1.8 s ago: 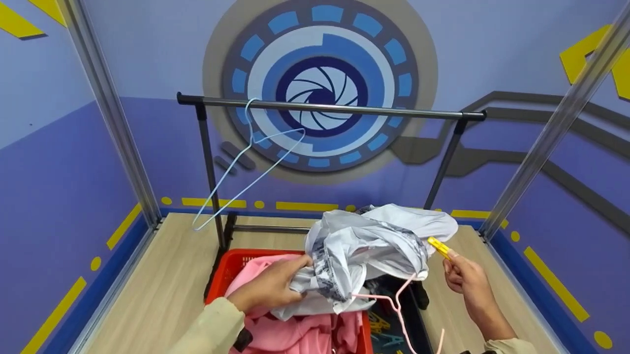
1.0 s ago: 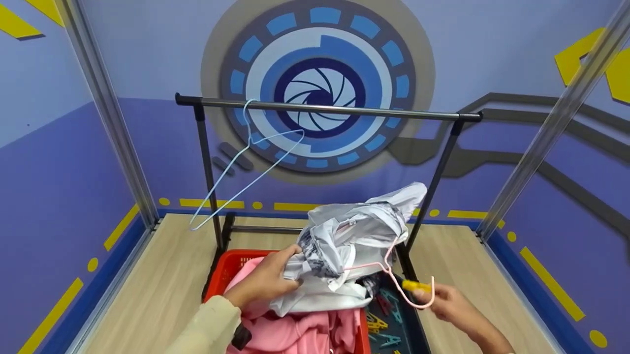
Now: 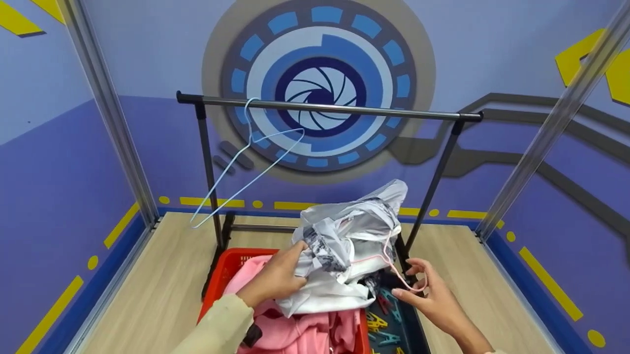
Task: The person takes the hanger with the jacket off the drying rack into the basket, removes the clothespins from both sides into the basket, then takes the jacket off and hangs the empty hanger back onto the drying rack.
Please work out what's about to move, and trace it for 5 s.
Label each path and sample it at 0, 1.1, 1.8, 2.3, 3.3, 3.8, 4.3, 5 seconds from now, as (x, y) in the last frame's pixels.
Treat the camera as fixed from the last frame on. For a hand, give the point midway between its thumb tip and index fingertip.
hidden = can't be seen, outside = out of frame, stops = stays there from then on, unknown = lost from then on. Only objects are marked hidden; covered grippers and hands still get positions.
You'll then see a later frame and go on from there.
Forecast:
grey and white jacket: (346, 250) (351, 251) (351, 255) (350, 257) (353, 256) (352, 262) stops
pink wire hanger: (380, 253) (387, 257) (400, 262) (397, 260) (394, 261) (393, 263) (388, 267) (379, 271)
left hand: (310, 270) (314, 281) (303, 273) (309, 265) (332, 278) (321, 278) (314, 266) (336, 281)
right hand: (405, 277) (417, 287) (436, 285) (434, 285) (435, 286) (437, 286) (438, 290) (425, 298)

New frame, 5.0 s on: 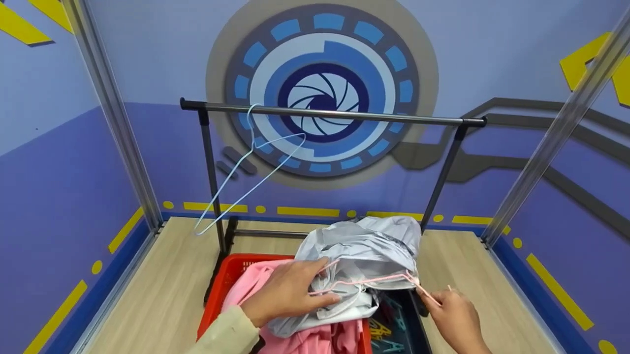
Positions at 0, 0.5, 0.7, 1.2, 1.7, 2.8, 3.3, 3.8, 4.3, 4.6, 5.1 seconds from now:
grey and white jacket: (354, 270) (354, 271) (354, 272) (353, 271) (351, 269) (351, 273) (354, 274) (366, 273) (368, 276) (360, 278) (353, 277)
pink wire hanger: (382, 277) (377, 278) (376, 277) (366, 280) (351, 285) (360, 211) (372, 183) (389, 175) (391, 182) stops
left hand: (338, 287) (334, 282) (329, 285) (313, 296) (295, 305) (310, 267) (344, 227) (368, 217) (383, 224) (352, 246) (313, 295)
right hand: (429, 306) (420, 310) (427, 291) (421, 269) (407, 262) (410, 288) (407, 297) (402, 305) (400, 304) (405, 294) (406, 282)

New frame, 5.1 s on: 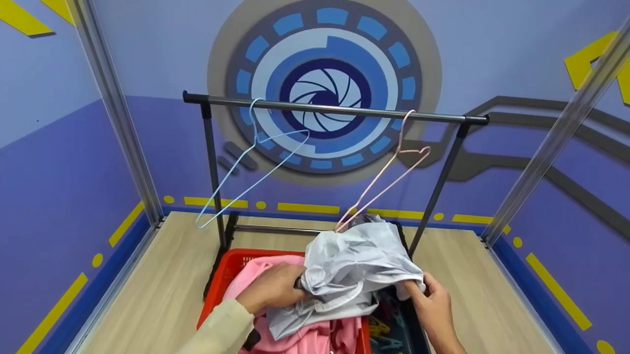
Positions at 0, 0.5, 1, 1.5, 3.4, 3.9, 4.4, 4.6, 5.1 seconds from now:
grey and white jacket: (352, 273) (355, 273) (358, 266) (361, 281) (367, 269) (378, 284) (377, 283) (347, 261) (314, 285)
left hand: (312, 291) (342, 281) (378, 294) (369, 289) (342, 264) (356, 261) (362, 281) (336, 265) (293, 278)
right hand: (406, 280) (382, 284) (376, 275) (385, 275) (410, 256) unknown

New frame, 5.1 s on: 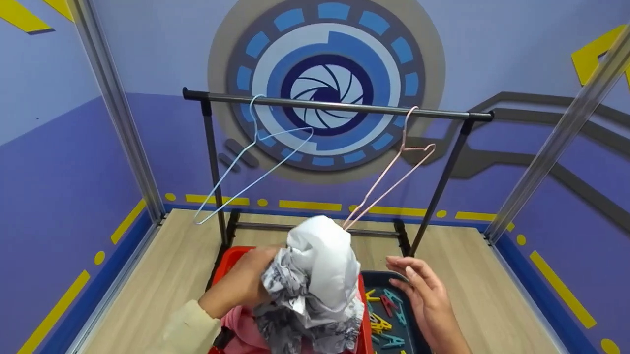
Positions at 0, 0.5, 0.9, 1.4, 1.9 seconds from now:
grey and white jacket: (315, 283) (323, 297) (302, 302) (301, 301) hidden
left hand: (294, 276) (313, 288) (337, 296) (301, 308) unknown
right hand: (403, 265) (332, 287) (310, 295) (317, 311) unknown

